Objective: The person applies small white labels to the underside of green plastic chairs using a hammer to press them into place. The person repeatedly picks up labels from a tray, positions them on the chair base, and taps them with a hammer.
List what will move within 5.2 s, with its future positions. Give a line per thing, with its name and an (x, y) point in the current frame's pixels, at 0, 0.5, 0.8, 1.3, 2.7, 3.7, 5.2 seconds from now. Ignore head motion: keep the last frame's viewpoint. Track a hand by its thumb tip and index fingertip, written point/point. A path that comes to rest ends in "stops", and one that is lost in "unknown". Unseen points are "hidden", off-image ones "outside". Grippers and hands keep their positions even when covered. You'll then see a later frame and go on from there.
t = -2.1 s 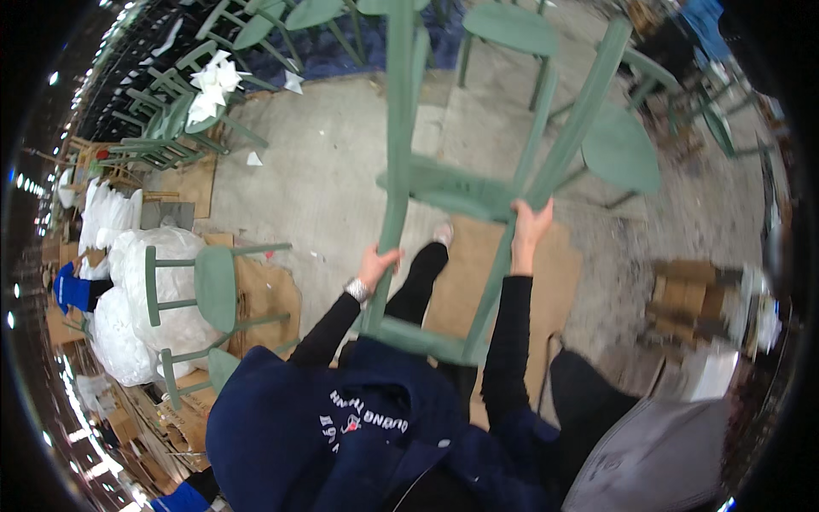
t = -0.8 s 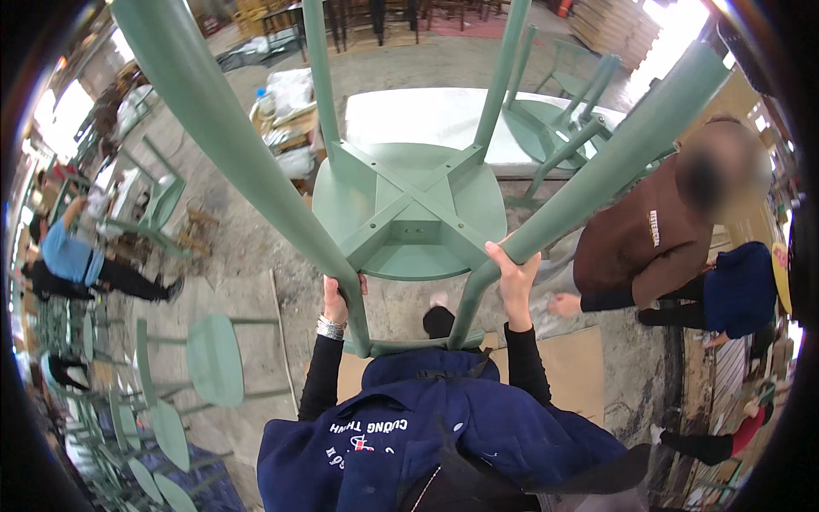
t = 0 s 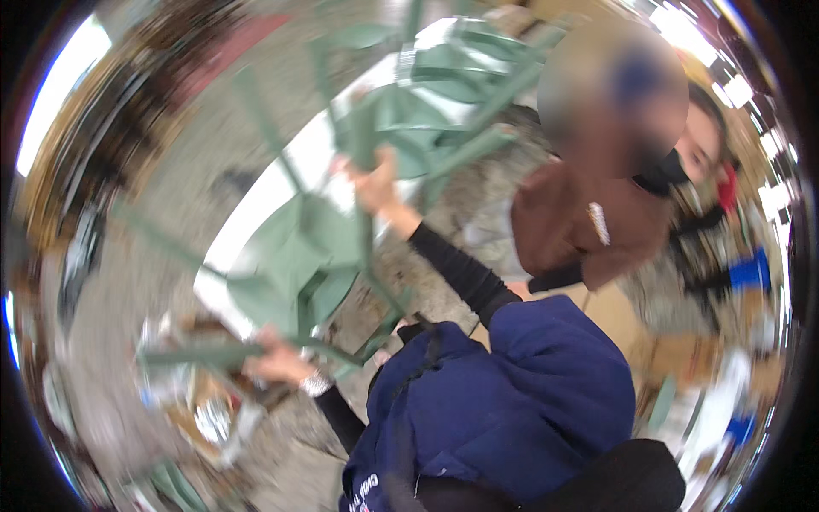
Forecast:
small white label: hidden hidden hidden hidden (227, 407) (222, 451) (214, 429)
small white paper piece: hidden hidden hidden hidden (224, 394) (177, 418) (177, 405)
left hand: (257, 335)/(249, 348) (295, 350)/(295, 350) (324, 357)/(315, 356) (333, 364)/(321, 356) (221, 408)/(220, 395) (218, 459)/(215, 451) (215, 427)/(210, 424)
right hand: (342, 175)/(350, 172) (388, 203)/(398, 199) (403, 213)/(412, 208) (388, 238)/(395, 233) (219, 407)/(212, 400) (172, 418)/(169, 412) (208, 425)/(211, 417)

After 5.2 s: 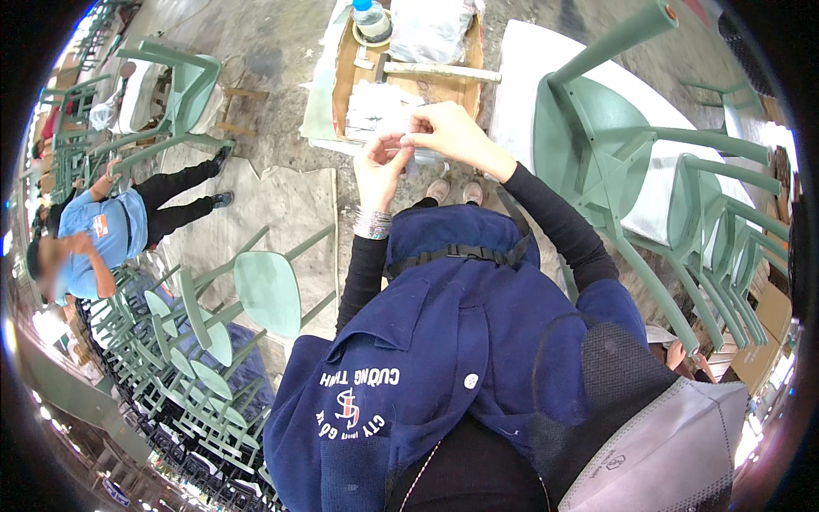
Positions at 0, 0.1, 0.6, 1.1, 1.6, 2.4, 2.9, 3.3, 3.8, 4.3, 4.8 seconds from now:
hammer with pale handle: (433, 70) (433, 70) (433, 70) (433, 70) (444, 70) (507, 101) (593, 153) (618, 192) (627, 238) (603, 228) (608, 233)
small white label: (402, 143) (406, 161) (374, 147) (383, 131) (355, 145) (495, 142) (581, 172) (603, 195) stops
left hand: (407, 145)/(400, 133) (397, 141)/(394, 136) (354, 138)/(352, 137) (360, 127)/(358, 126) (342, 128)/(342, 127) (485, 136)/(479, 130) (564, 171)/(565, 160) (583, 186)/(592, 182) (591, 188)/(592, 185) stops
right hand: (409, 136)/(420, 134) (414, 120)/(422, 118) (417, 116)/(420, 111) (401, 138)/(405, 129) (385, 104)/(395, 92) (506, 128)/(507, 124) (584, 175)/(583, 174) (598, 206)/(598, 205) (615, 242)/(610, 249) (589, 234)/(586, 244) (597, 229)/(597, 237)

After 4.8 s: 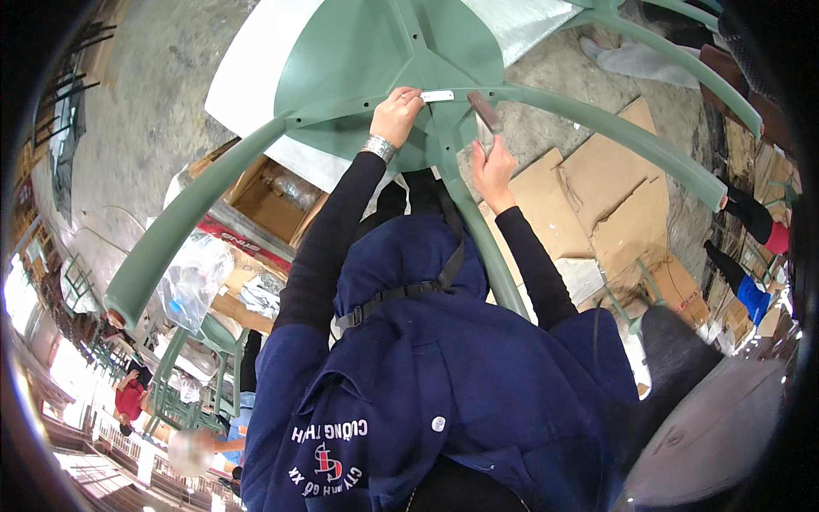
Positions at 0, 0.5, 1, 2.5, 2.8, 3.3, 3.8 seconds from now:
hammer with pale handle: (485, 128) (451, 117) (445, 116) (504, 149) (492, 132) (469, 138) (315, 202)
left hand: (422, 106)/(419, 102) (420, 104)/(416, 95) (417, 106)/(411, 95) (421, 133)/(427, 99) (421, 130)/(427, 97) (412, 121)/(393, 83) (330, 192)/(330, 181)
right hand: (471, 139)/(484, 137) (452, 138)/(469, 140) (448, 137)/(466, 139) (474, 143)/(488, 136) (473, 140)/(486, 139) (457, 142)/(470, 131) (353, 194)/(349, 176)

